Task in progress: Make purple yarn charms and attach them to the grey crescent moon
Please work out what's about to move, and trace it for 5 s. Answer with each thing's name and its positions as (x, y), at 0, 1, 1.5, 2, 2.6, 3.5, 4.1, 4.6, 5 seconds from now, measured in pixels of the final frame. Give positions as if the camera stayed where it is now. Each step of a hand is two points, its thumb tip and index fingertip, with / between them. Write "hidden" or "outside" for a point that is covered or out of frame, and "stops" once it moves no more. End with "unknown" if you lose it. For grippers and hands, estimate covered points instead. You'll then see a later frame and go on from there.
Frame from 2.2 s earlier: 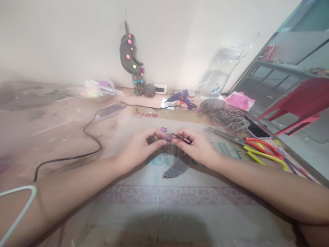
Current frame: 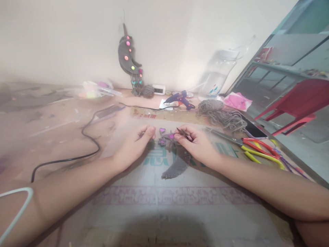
grey yarn-wrapped crescent moon: (179, 163) (179, 163) (179, 163) (179, 163) (179, 163) (181, 156) (182, 154) (182, 135) (187, 120)
yarn strand with purple heart and flower charms: (169, 138) (164, 139) (165, 140) (165, 140) (165, 140) (198, 135) (204, 123) (202, 134) (188, 145)
small pink thread snips: (185, 134) (179, 137) (176, 141) (176, 141) (186, 131) (225, 95) (223, 89) (238, 101) (223, 100)
left hand: (154, 128)/(153, 139) (161, 140)/(160, 143) (161, 144)/(160, 146) (163, 144)/(160, 147) (164, 139)/(161, 142) (167, 146)/(169, 134) (171, 142)/(176, 133) (172, 124)/(171, 123) (182, 120)/(189, 135)
right hand: (174, 136)/(175, 138) (180, 138)/(174, 139) (177, 142)/(172, 140) (176, 142)/(172, 141) (175, 136)/(172, 133) (205, 105)/(202, 106) (205, 100)/(203, 106) (210, 106)/(206, 115) (203, 111)/(199, 116)

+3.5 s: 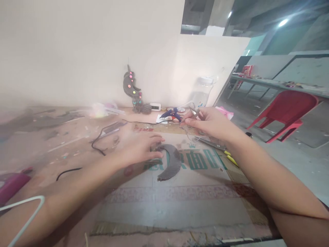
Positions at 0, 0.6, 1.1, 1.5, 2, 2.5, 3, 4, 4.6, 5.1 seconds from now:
grey yarn-wrapped crescent moon: (173, 161) (174, 159) (175, 144) (173, 132) (173, 128) (173, 128) (173, 128) (176, 127) (175, 123) (174, 97)
yarn strand with purple heart and flower charms: (182, 143) (184, 134) (180, 141) (175, 150) (178, 157) (180, 156) (180, 162) (179, 157) (179, 156) (175, 134)
small pink thread snips: (196, 114) (194, 110) (200, 119) (194, 118) (180, 133) (183, 129) (182, 129) (181, 131) (182, 126) (187, 105)
left hand: (162, 154)/(164, 144) (165, 151)/(169, 143) (167, 135)/(166, 135) (171, 132)/(179, 144) (163, 157)/(164, 158) (171, 150)/(170, 147) (177, 160)/(180, 157) (177, 142)/(177, 144) (178, 143)/(176, 142) (175, 124)/(172, 128)
right hand: (184, 121)/(184, 122) (183, 118)/(183, 122) (183, 123)/(183, 129) (181, 126)/(181, 129) (175, 137)/(176, 138) (177, 134)/(178, 136) (177, 133)/(177, 135) (177, 134)/(175, 134) (177, 131)/(185, 132) (179, 110)/(182, 112)

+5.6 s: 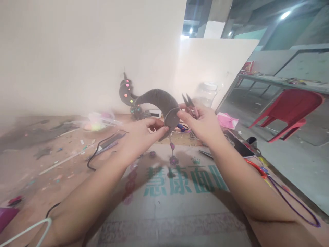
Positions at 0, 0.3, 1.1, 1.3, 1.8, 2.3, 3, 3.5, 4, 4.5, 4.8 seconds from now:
grey yarn-wrapped crescent moon: (166, 103) (171, 105) (172, 104) (172, 103) (175, 101) (176, 102) (169, 96) (170, 91) (171, 90) (175, 91) (177, 92)
yarn strand with purple heart and flower charms: (172, 147) (169, 141) (178, 151) (173, 147) (173, 151) (174, 150) (165, 142) (165, 143) (168, 145) (167, 145) (165, 145)
small pink thread snips: (191, 106) (190, 112) (187, 116) (188, 115) (191, 114) (192, 114) (224, 89) (185, 124) (182, 124) stops
left hand: (167, 128)/(164, 131) (171, 132)/(168, 138) (178, 133)/(172, 139) (175, 132)/(171, 140) (171, 131)/(171, 140) (175, 132)/(166, 144) (167, 125)/(163, 138) (167, 126)/(166, 136) (168, 128)/(170, 136) (167, 129)/(169, 136) (166, 130)/(164, 140)
right hand: (177, 113)/(176, 111) (178, 116)/(174, 111) (177, 116)/(180, 123) (176, 117)/(180, 123) (179, 115)/(179, 118) (179, 115)/(181, 119) (229, 88)/(221, 87) (183, 128)/(176, 124) (180, 129)/(177, 123) stops

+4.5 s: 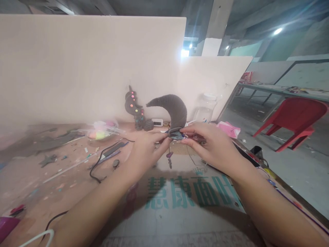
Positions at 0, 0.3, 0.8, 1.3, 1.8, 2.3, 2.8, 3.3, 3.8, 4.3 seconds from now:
small pink thread snips: (183, 134) (182, 136) (181, 135) (182, 134) (196, 140) (212, 122) (193, 131) (185, 135) (186, 136) (184, 139)
right hand: (182, 141)/(180, 133) (181, 141)/(179, 134) (182, 140)/(179, 134) (184, 138)/(181, 132) (199, 144)/(193, 139) (211, 127)/(208, 120) (192, 134)/(188, 128) (187, 139)/(184, 132) (188, 141)/(185, 133) (185, 141)/(181, 137)

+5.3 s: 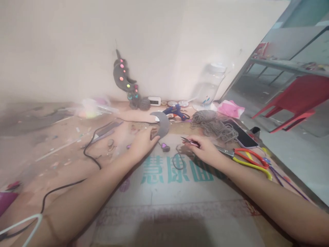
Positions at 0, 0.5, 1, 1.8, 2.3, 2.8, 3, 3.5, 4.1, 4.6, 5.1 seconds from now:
grey yarn-wrapped crescent moon: (163, 122) (163, 123) (163, 123) (163, 123) (163, 123) (163, 123) (163, 123) (162, 127) (164, 141) stops
yarn strand with purple heart and flower charms: (164, 145) (176, 152) (178, 150) (179, 154) (163, 145) (163, 145) (163, 145) (163, 146) (165, 168) stops
small pink thread snips: (191, 142) (192, 139) (195, 142) (195, 145) (198, 138) (190, 139) (193, 140) (200, 138) stops
left hand: (159, 136)/(158, 131) (175, 145)/(179, 146) (175, 140)/(178, 142) (182, 144)/(181, 145) (160, 126)/(163, 128) (125, 135)/(131, 138) (137, 136)/(142, 137) (156, 137)/(155, 135) (162, 155)/(167, 147) (142, 224)/(163, 222) unknown
right hand: (186, 144)/(185, 146) (190, 138)/(185, 140) (192, 144)/(188, 143) (191, 148)/(189, 150) (195, 139)/(192, 140) (189, 141)/(189, 142) (192, 143)/(193, 141) (183, 144)/(181, 140) (170, 185)/(167, 186) (184, 145)/(180, 146) (176, 170)/(169, 166)

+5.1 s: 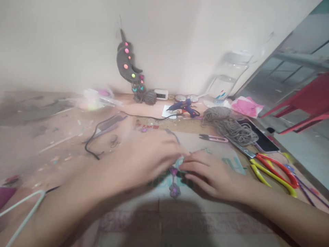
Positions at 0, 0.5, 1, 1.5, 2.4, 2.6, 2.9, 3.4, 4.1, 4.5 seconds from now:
right hand: (189, 176)/(181, 171) (182, 194)/(174, 187) (183, 198)/(175, 193) (182, 186)/(174, 176) (180, 191)/(171, 183) (180, 191)/(171, 182) (181, 191)/(172, 183) (182, 192)/(174, 187) (180, 211)/(172, 191) (181, 190)/(173, 178)

